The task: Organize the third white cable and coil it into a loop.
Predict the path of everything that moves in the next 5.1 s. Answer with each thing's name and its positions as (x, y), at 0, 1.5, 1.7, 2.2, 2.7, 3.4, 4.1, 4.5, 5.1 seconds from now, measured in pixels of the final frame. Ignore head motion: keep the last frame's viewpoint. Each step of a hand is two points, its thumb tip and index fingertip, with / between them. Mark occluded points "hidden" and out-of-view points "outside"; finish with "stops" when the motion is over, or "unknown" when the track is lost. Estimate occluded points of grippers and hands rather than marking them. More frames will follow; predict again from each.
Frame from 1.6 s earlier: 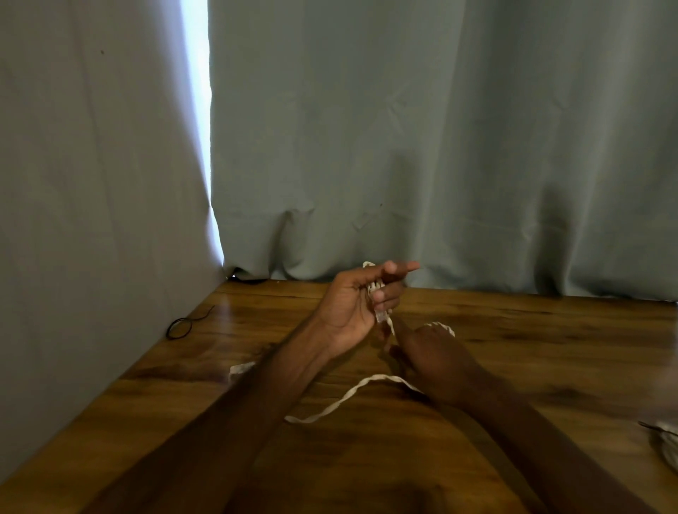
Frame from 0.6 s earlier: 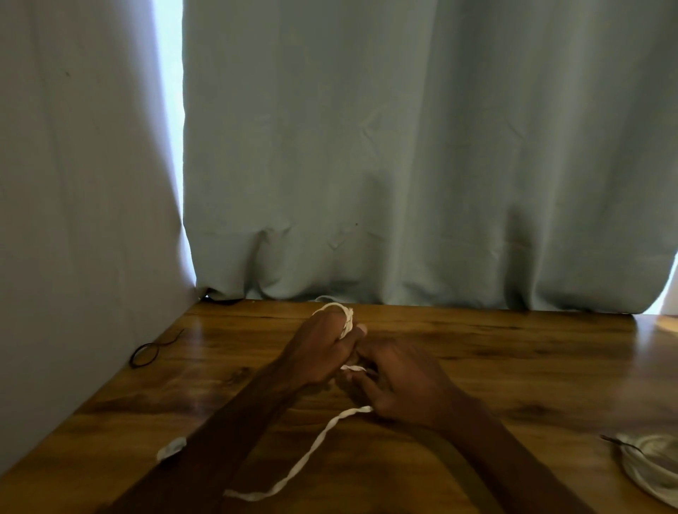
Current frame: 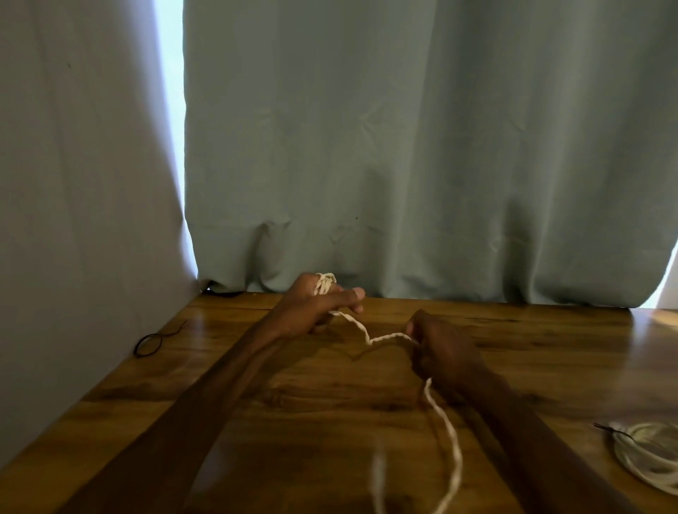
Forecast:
twisted white cable: (366, 335) (325, 300) (331, 303) (361, 319) (378, 338) (359, 325) (329, 316) (306, 282) (324, 293)
left hand: (362, 289)/(358, 309) (361, 300)/(353, 305) (371, 298)/(364, 310) (375, 289)/(379, 330) (396, 302)/(401, 369) (370, 286)/(394, 298) (330, 281)/(332, 286) (323, 273)/(336, 276) (345, 292)/(352, 309)
right hand: (414, 356)/(407, 337) (350, 337)/(350, 329) (371, 321)/(363, 336) (409, 286)/(396, 304) (419, 283)/(405, 294) (364, 340)/(363, 365) (342, 349)/(337, 370) (342, 333)/(326, 337) (342, 340)/(336, 358)

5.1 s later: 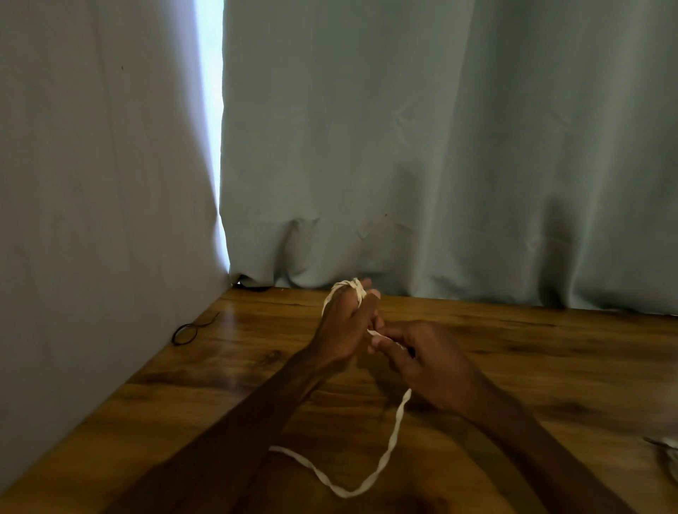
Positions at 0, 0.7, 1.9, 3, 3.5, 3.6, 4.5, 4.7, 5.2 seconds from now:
twisted white cable: (355, 289) (380, 336) (384, 314) (365, 345) (386, 329) (391, 329) (367, 330) (372, 335) (370, 357)
left hand: (375, 289)/(382, 306) (410, 310)/(394, 346) (403, 289)/(399, 313) (373, 305)/(379, 328) (414, 296)/(405, 340) (416, 303)/(402, 338) (383, 286)/(383, 309) (391, 303)/(391, 320) (401, 295)/(421, 350)
right hand: (373, 337)/(366, 355) (405, 325)/(403, 325) (403, 331)/(395, 360) (373, 350)/(359, 365) (405, 314)/(401, 317) (412, 309)/(401, 313) (371, 356)/(378, 364) (377, 355)/(380, 347) (377, 355)/(386, 333)

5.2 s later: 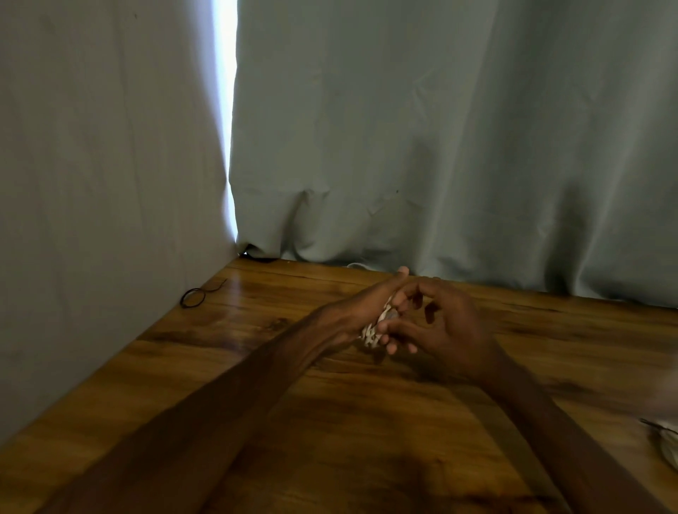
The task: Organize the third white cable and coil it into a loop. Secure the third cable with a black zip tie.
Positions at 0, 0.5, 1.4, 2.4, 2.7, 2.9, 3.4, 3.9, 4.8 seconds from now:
twisted white cable: (376, 326) (394, 328) (410, 315) (422, 322) (417, 315) (391, 296) (253, 231) (240, 246) (356, 294)
black zip tie: (199, 294) (199, 294) (199, 294) (199, 294) (199, 294) (199, 294) (201, 297) (202, 300) (387, 299)
left hand: (410, 269)/(427, 323) (423, 267)/(436, 337) (406, 252)/(416, 308) (445, 287)/(449, 322) (428, 283)/(425, 317) (393, 271)/(396, 302) (242, 211)/(250, 233) (230, 228)/(237, 250) (352, 272)/(362, 294)
right hand: (384, 325)/(394, 304) (398, 312)/(393, 306) (421, 282)/(415, 309) (449, 282)/(446, 313) (435, 278)/(423, 302) (428, 273)/(391, 299) (250, 318)/(249, 289) (214, 296)/(206, 296) (385, 318)/(363, 317)

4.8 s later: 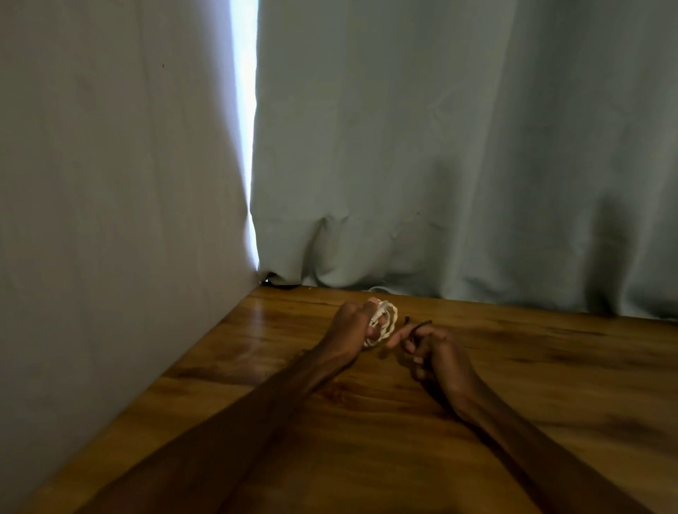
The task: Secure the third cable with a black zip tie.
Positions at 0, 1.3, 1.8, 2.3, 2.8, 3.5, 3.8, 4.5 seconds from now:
twisted white cable: (381, 322) (380, 331) (380, 328) (368, 321) (372, 320) (400, 323) (391, 314) (395, 300)
black zip tie: (416, 330) hidden (410, 328) (394, 331) (397, 339) (388, 364) (384, 376) (401, 348)
left hand: (375, 299)/(387, 322) (397, 328)/(397, 329) (393, 340)/(400, 331) (389, 342)/(376, 321) (396, 338)/(376, 319) (390, 306)/(399, 328) (377, 302)/(381, 301) (379, 299)/(377, 309)
right hand: (414, 349)/(390, 348) (412, 329)/(410, 334) (404, 350)/(406, 359) (402, 336)/(390, 312) (405, 330)/(403, 330) (392, 332)/(403, 357) (388, 332)/(381, 338) (389, 324)/(386, 324)

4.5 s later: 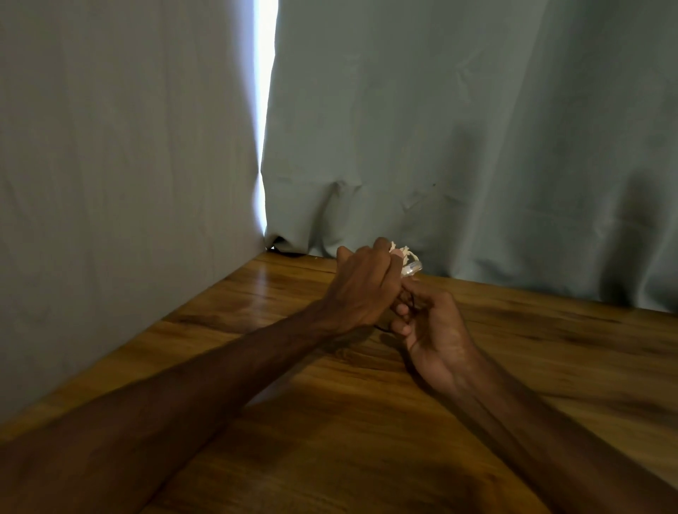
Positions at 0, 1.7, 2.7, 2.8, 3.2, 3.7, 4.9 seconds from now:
twisted white cable: (406, 262) (418, 282) (421, 283) (421, 284) (391, 277) (380, 283) (412, 322)
black zip tie: (411, 302) hidden (416, 264) (418, 269) (391, 298) (381, 266) (427, 262)
left hand: (389, 258)/(386, 271) (402, 269)/(400, 278) (410, 268)/(408, 286) (409, 272)/(409, 290) (379, 255)/(375, 280) (379, 270)/(366, 294) (412, 291)/(405, 319)
right hand: (399, 283)/(396, 282) (408, 287)/(416, 304) (418, 275)/(413, 275) (418, 279)/(413, 278) (396, 310)/(379, 318) (414, 264)/(388, 273) (447, 240)/(440, 235)

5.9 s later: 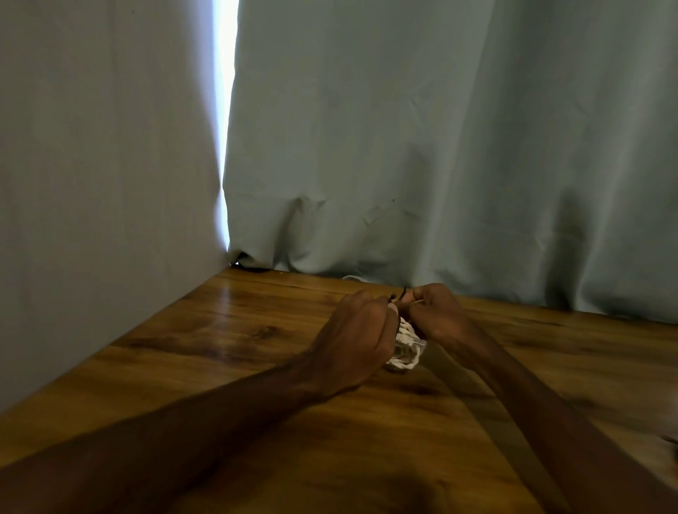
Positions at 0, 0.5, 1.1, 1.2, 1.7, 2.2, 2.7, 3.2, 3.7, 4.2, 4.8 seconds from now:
twisted white cable: (407, 346) (417, 353) (361, 307) (348, 296) (370, 281) (358, 288) (344, 317) (364, 337) (378, 342) (385, 350) (381, 347)
black zip tie: (399, 297) (406, 303) (343, 258) (323, 251) (331, 251) (337, 256) (330, 270) (351, 280) (370, 296) (380, 305) (380, 299)
left hand: (387, 298)/(384, 319) (405, 306)/(399, 326) (349, 282)/(338, 277) (326, 260)/(331, 279) (331, 252)/(338, 280) (333, 268)/(341, 283) (326, 276)/(329, 298) (355, 294)/(359, 313) (368, 287)/(370, 315) (378, 290)/(380, 321) (373, 290)/(369, 321)
right hand: (395, 307)/(396, 320) (417, 318)/(408, 330) (393, 260)/(388, 278) (365, 279)/(359, 301) (355, 295)/(338, 288) (353, 302)/(347, 325) (341, 327)/(339, 343) (362, 276)/(354, 289) (376, 284)/(374, 282) (386, 286)/(387, 288) (385, 281)/(385, 280)

